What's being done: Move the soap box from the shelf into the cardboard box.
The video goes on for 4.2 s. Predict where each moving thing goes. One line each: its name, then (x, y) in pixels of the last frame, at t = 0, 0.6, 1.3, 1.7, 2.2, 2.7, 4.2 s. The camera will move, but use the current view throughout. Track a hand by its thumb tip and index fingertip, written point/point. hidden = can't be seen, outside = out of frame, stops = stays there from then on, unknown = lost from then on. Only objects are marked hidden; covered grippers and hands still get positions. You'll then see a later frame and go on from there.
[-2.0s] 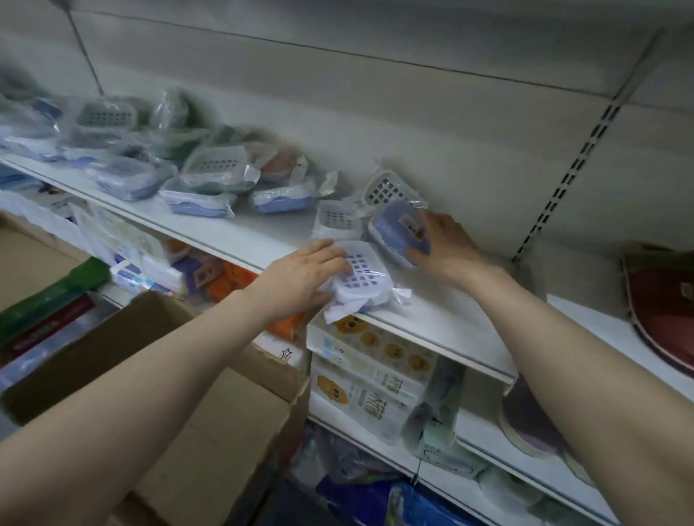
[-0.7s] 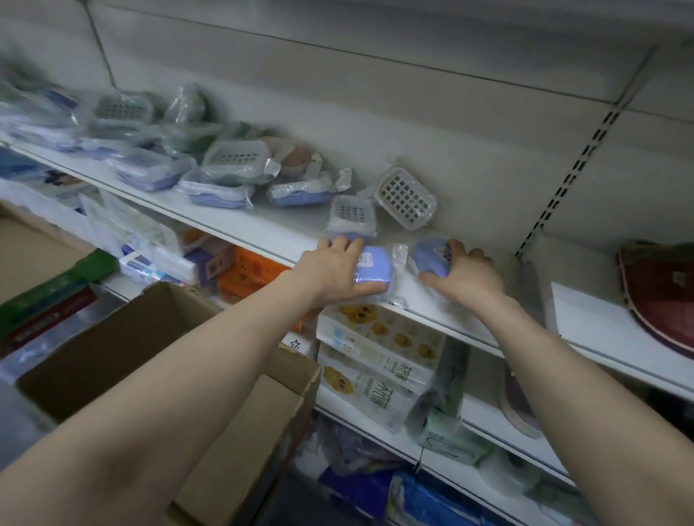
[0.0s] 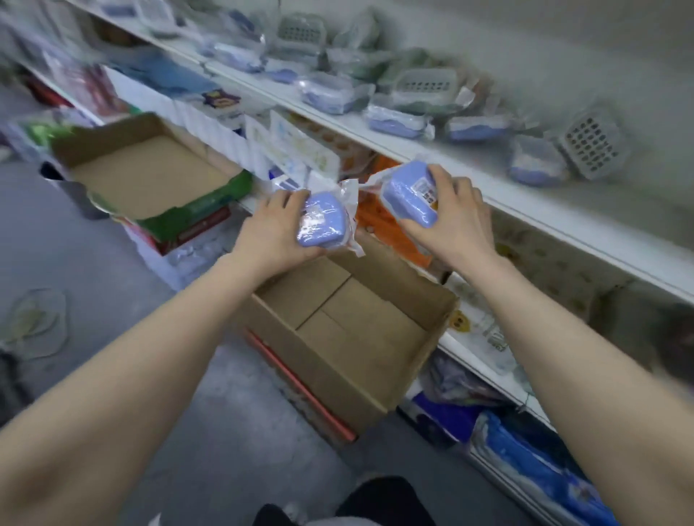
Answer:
blue soap box in plastic wrap: (321, 220) (124, 228) (9, 158) (10, 121) (50, 91) (97, 115) (141, 153)
blue soap box in plastic wrap: (412, 194) (208, 198) (92, 143) (87, 120) (111, 104) (136, 125) (161, 161)
left hand: (328, 250)/(305, 194) (136, 251)/(106, 222) (17, 176)/outside (13, 136)/outside (50, 102)/(42, 81) (88, 119)/(100, 107) (116, 111)/(131, 100)
right hand: (405, 219)/(433, 169) (211, 216)/(216, 175) (88, 155)/(102, 129) (76, 128)/(99, 111) (101, 110)/(122, 97) (126, 129)/(151, 122) (145, 123)/(154, 107)

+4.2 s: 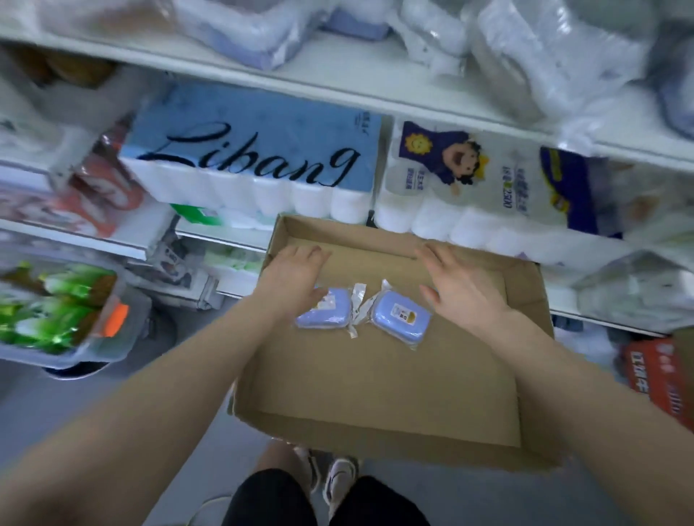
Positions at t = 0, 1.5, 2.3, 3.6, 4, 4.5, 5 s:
pink soap box in plastic wrap: hidden outside outside (320, 366) (324, 362) (322, 354) (322, 354)
grey soap box in plastic wrap: hidden outside outside (384, 351) (389, 349) (395, 353) (395, 353)
left hand: (324, 289)/(325, 247) outside (172, 31)/outside (318, 384)/(322, 340) (322, 376)/(327, 336) (273, 286)/(279, 252) (159, 63)/outside
right hand: (432, 297)/(423, 254) outside outside (395, 379)/(382, 331) (400, 366)/(400, 328) (423, 269)/(417, 225) outside

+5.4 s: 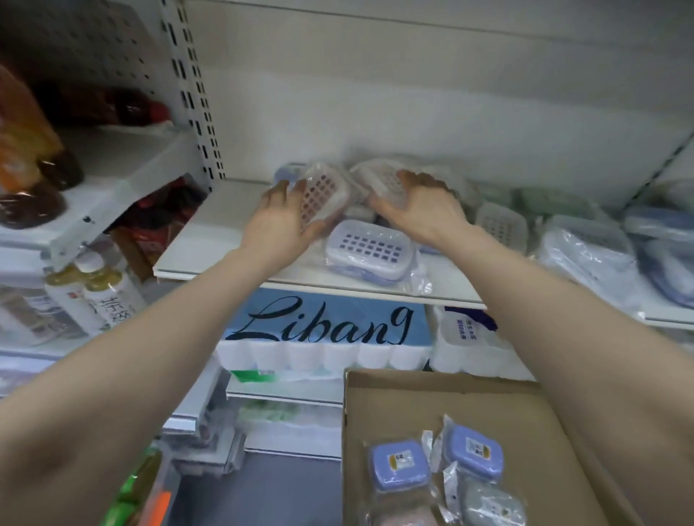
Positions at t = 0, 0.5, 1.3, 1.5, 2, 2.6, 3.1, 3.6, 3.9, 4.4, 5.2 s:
pink soap box in plastic wrap: (322, 193) (314, 184) (287, 215) (286, 214) (300, 261) (430, 524) outside outside outside stops
pink soap box in plastic wrap: (384, 182) (395, 169) (402, 187) (401, 182) (448, 215) (522, 486) (483, 489) (497, 502) stops
grey soap box in plastic wrap: (586, 260) (586, 260) (586, 260) (586, 260) (586, 260) (586, 260) (586, 260) (586, 260) (586, 260) (598, 277) (635, 269)
blue soap box in plastic wrap: (672, 271) (672, 271) (672, 271) (672, 271) (672, 271) (672, 271) (672, 271) (672, 271) (672, 271) (674, 270) (648, 253)
left hand: (333, 215)/(303, 181) (301, 205)/(299, 169) (303, 232)/(268, 205) (289, 232)/(264, 204) (320, 295)/(265, 255) outside/(416, 517) outside/(423, 510) outside/(439, 480) (481, 448)/(487, 410) (549, 307)/(590, 271) (644, 246)/(614, 207)
right hand: (368, 196)/(398, 177) (397, 190)/(413, 160) (377, 207)/(421, 175) (389, 205)/(424, 164) (461, 257)/(488, 188) outside/(546, 485) (503, 525)/(499, 479) (537, 517)/(530, 470) (622, 465)/(614, 422) outside outside

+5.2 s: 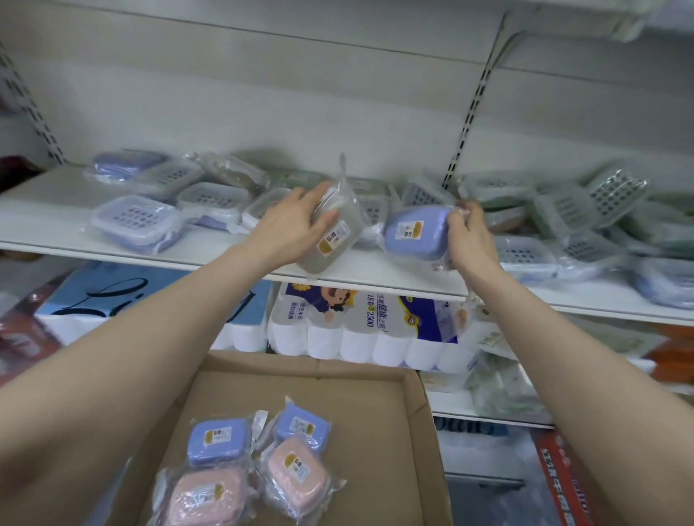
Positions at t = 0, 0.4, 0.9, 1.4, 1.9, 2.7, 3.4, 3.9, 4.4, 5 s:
grey soap box in plastic wrap: (330, 232) (330, 219) (323, 236) (275, 381) outside outside outside stops
blue soap box in plastic wrap: (419, 232) (411, 240) (417, 247) (397, 352) outside outside stops
blue soap box in plastic wrap: (137, 222) (137, 222) (137, 222) (137, 222) (137, 222) (137, 222) (137, 222) (148, 221) (157, 214) (173, 215)
grey soap box in plastic wrap: (266, 207) (266, 207) (266, 207) (266, 207) (266, 207) (266, 207) (266, 207) (271, 209) (278, 212) (285, 219)
left hand: (336, 211)/(327, 180) (347, 238)/(316, 197) (314, 275)/(309, 209) (254, 424)/(259, 351) outside/(265, 506) outside/(271, 504) (150, 302)/(150, 256) (141, 252)/(141, 217) (154, 193)/(165, 169) (170, 244)/(163, 184)
right hand: (456, 215)/(455, 209) (449, 228)/(451, 214) (411, 264)/(444, 241) (373, 386)/(417, 347) outside/(362, 498) (355, 523)/(352, 474) (279, 276)/(279, 235) (258, 233)/(270, 212) (293, 205)/(316, 165) (281, 249)/(312, 201)

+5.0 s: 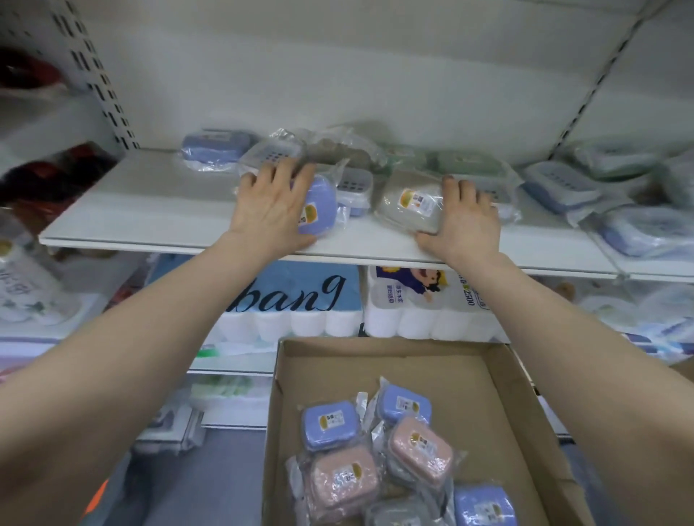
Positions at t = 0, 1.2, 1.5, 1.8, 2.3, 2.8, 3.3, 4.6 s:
blue soap box in plastic wrap: (311, 204) (337, 417) (338, 413) (338, 411) (324, 406) stops
grey soap box in plastic wrap: (414, 202) (400, 387) (383, 385) (383, 382) (386, 374) stops
blue soap box in plastic wrap: (270, 155) (270, 155) (270, 155) (270, 155) (270, 155) (270, 155) (273, 158) (263, 196)
blue soap box in plastic wrap: (352, 190) (352, 190) (352, 190) (352, 190) (352, 190) (352, 190) (332, 190) (374, 225)
left hand: (310, 236)/(301, 170) (343, 436)/(325, 398) (340, 418)/(330, 382) (343, 417)/(333, 380) (333, 370)/(326, 338) (279, 249)/(272, 209) (282, 192)/(272, 159) (268, 217)/(249, 184)
right hand: (418, 234)/(453, 181) (408, 409)/(422, 374) (393, 399)/(397, 370) (397, 400)/(398, 367) (435, 335)/(429, 306) (367, 221)/(370, 181) (350, 210)/(359, 200) (365, 253)/(380, 200)

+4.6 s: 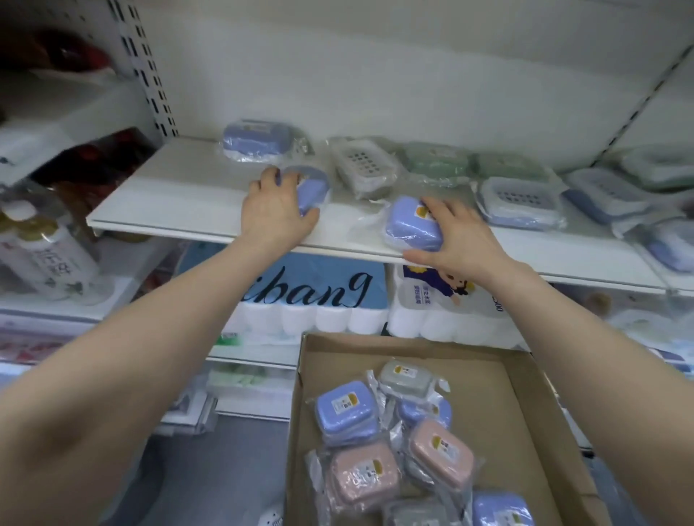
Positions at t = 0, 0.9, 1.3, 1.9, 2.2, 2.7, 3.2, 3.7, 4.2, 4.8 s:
blue soap box in plastic wrap: (304, 190) (366, 460) (368, 437) (364, 437) (364, 437) (364, 437) (364, 437) (364, 437) (364, 437) hidden
blue soap box in plastic wrap: (414, 224) (441, 421) (414, 403) (426, 411) (432, 410) stops
blue soap box in plastic wrap: (258, 140) (258, 140) (258, 140) (258, 140) (258, 140) (258, 140) (260, 140) (290, 169) (295, 198) (411, 435)
grey soap box in plastic wrap: (364, 166) (364, 166) (364, 166) (364, 166) (364, 166) (364, 166) (359, 160) (385, 185) (380, 200) (511, 409)
left hand: (310, 211)/(292, 176) (378, 498)/(353, 452) (365, 464)/(361, 420) (369, 449)/(361, 407) (338, 367)/(337, 332) (265, 204)/(263, 165) (263, 162)/(255, 128) (285, 182)/(276, 143) (298, 220)/(276, 176) (424, 475)/(397, 416)
right hand: (407, 253)/(424, 199) (447, 448)/(458, 405) (428, 423)/(425, 393) (454, 414)/(445, 378) (456, 328)/(450, 296) (367, 189)/(381, 155) (359, 177)/(370, 165) (410, 167)/(416, 175) (374, 221)/(409, 181) (519, 448)/(540, 394)

